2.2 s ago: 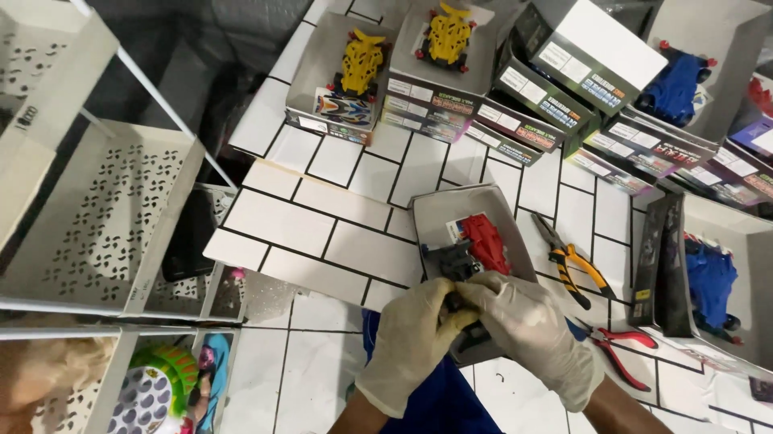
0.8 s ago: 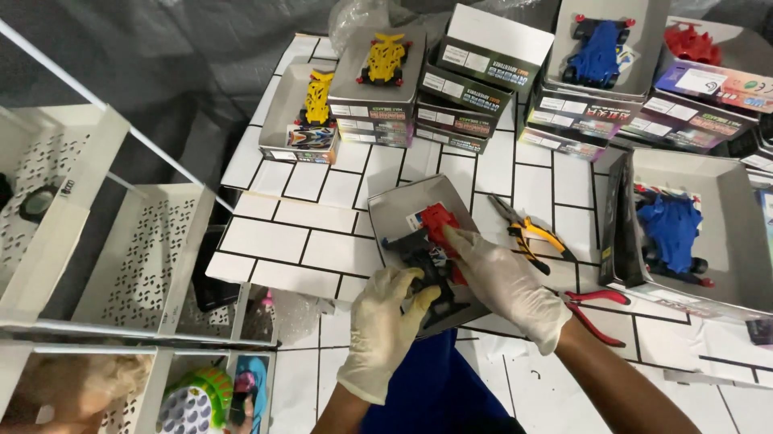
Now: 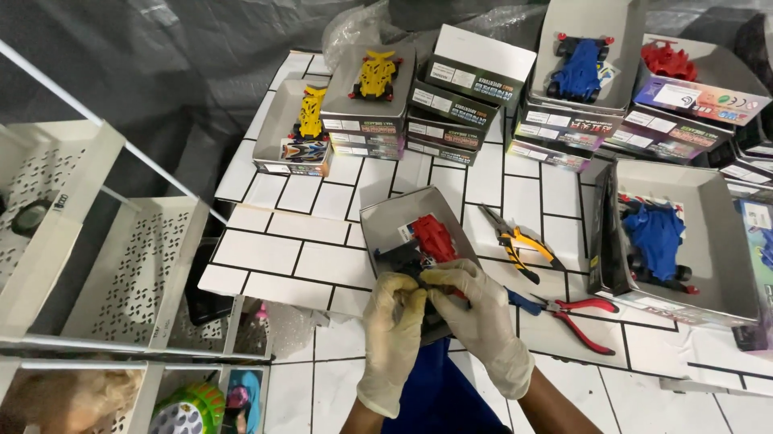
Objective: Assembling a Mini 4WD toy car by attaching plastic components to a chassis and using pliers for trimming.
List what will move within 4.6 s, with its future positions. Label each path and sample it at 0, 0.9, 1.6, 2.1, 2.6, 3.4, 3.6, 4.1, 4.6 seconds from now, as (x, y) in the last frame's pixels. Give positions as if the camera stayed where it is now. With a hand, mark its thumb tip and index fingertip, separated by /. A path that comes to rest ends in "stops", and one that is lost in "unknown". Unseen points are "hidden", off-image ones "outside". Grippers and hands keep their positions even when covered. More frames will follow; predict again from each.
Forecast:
black toy car chassis: (407, 268) (423, 283) (420, 271) (415, 261) (414, 259) (414, 260) (414, 261) (414, 260) (395, 240)
left hand: (421, 292)/(418, 291) (403, 280)/(400, 272) (413, 267)/(403, 236) (424, 255)/(412, 227) (429, 254)/(411, 219) (422, 262)/(412, 227) (421, 261)/(410, 226) (420, 261)/(406, 227) (404, 251)/(392, 209)
right hand: (432, 290)/(427, 277) (472, 262)/(458, 252) (441, 260)/(427, 249) (420, 250)/(421, 233) (424, 247)/(417, 229) (410, 240)/(409, 234) (413, 246)/(407, 231) (420, 239)/(411, 224) (441, 241)/(431, 210)

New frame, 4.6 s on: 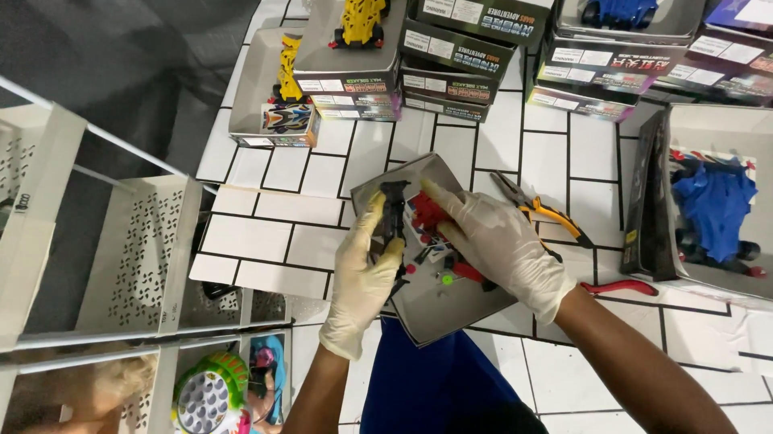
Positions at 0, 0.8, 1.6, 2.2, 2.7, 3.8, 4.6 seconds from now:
black toy car chassis: (390, 229) (430, 219) (385, 231) (391, 247) (396, 262) outside outside
grey cardboard kit tray: (430, 248) (430, 248) (430, 248) (434, 246) (425, 251) (416, 253) (408, 250)
left hand: (401, 242)/(384, 194) (431, 242)/(415, 204) (406, 247)/(388, 218) (436, 252)/(418, 233) (399, 230)/(393, 215) (371, 257)/(353, 228) (377, 266)/(347, 238)
right hand: (444, 227)/(432, 189) (429, 219)/(430, 220) (454, 238)/(448, 223) (479, 228)/(468, 204) (475, 262)/(463, 236) (476, 257)/(470, 243) (465, 247)/(473, 234)

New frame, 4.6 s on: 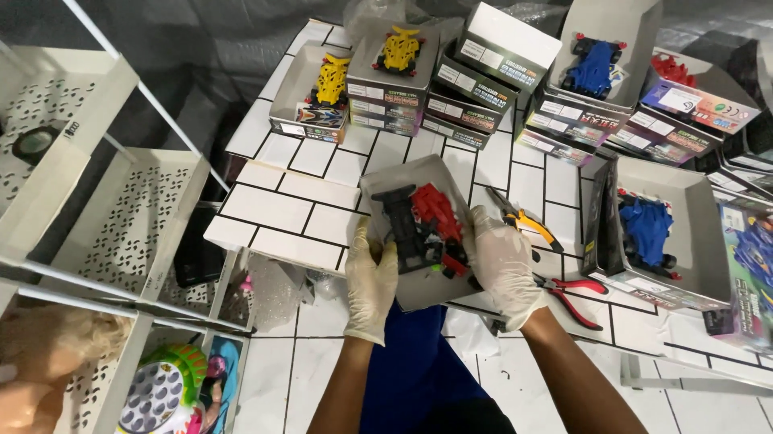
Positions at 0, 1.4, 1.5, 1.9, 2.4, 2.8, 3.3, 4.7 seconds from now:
grey cardboard kit tray: (420, 233) (426, 252) (427, 256) (432, 259) (421, 253) (420, 259) (423, 245) hidden
left hand: (389, 244)/(366, 217) (378, 291)/(371, 269) (381, 295)/(372, 266) (382, 297)/(374, 268) (370, 281)/(363, 259) (367, 285)/(359, 262) (372, 289)/(363, 264) (478, 271)/(453, 216)
right hand: (468, 235)/(475, 226) (445, 224)/(456, 232) (445, 219)/(457, 230) (425, 191)/(432, 177) (434, 182)/(426, 179) (419, 184)/(425, 180) (437, 155)/(422, 155) (455, 164)/(453, 157)

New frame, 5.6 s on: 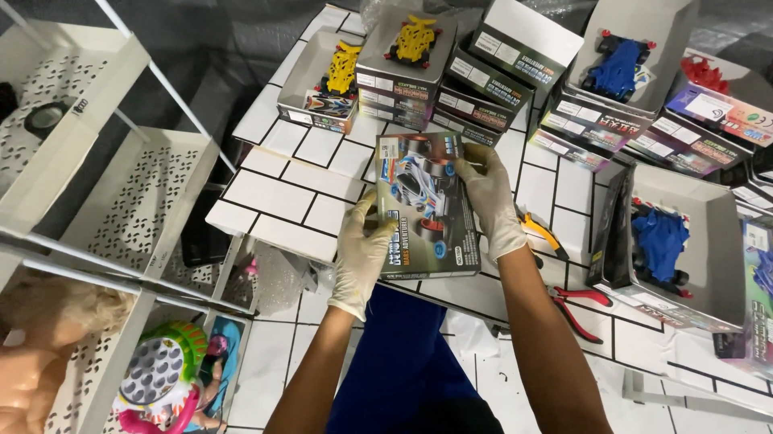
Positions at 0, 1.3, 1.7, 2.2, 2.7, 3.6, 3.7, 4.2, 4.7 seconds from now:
left hand: (396, 217)/(373, 186) (401, 243)/(373, 202) (416, 281)/(405, 231) (410, 277)/(404, 245) (408, 283)/(394, 241) (448, 282)/(461, 246) (443, 286)/(455, 257) (460, 297)/(467, 257) (403, 266)/(372, 235)
right hand: (453, 160)/(465, 145) (461, 173)/(475, 152) (472, 236)/(478, 208) (482, 252)/(486, 228) (494, 269)/(483, 248) (458, 284)/(463, 273) (460, 282)/(462, 271) (466, 303)/(480, 259) (449, 272)/(464, 249)

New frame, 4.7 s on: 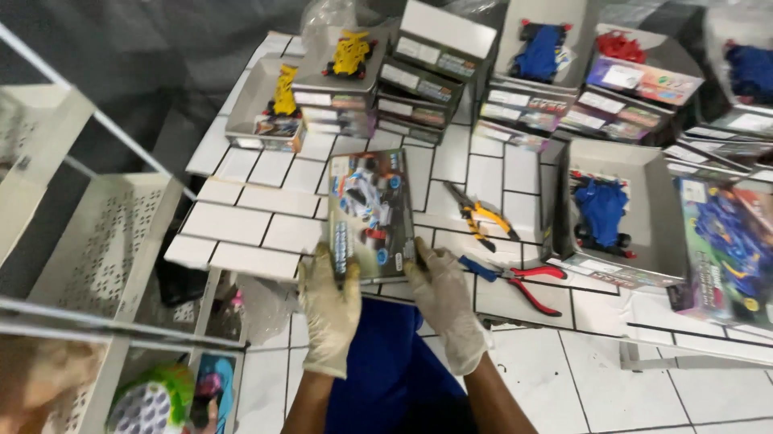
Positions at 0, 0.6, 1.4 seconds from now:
printed kit box lid with white race car: (371, 217) (610, 213) (766, 244)
left hand: (359, 265)/(326, 240) (525, 301)/(510, 249) (576, 259)/(577, 242)
right hand: (407, 265)/(420, 241) (689, 304)/(692, 280) outside

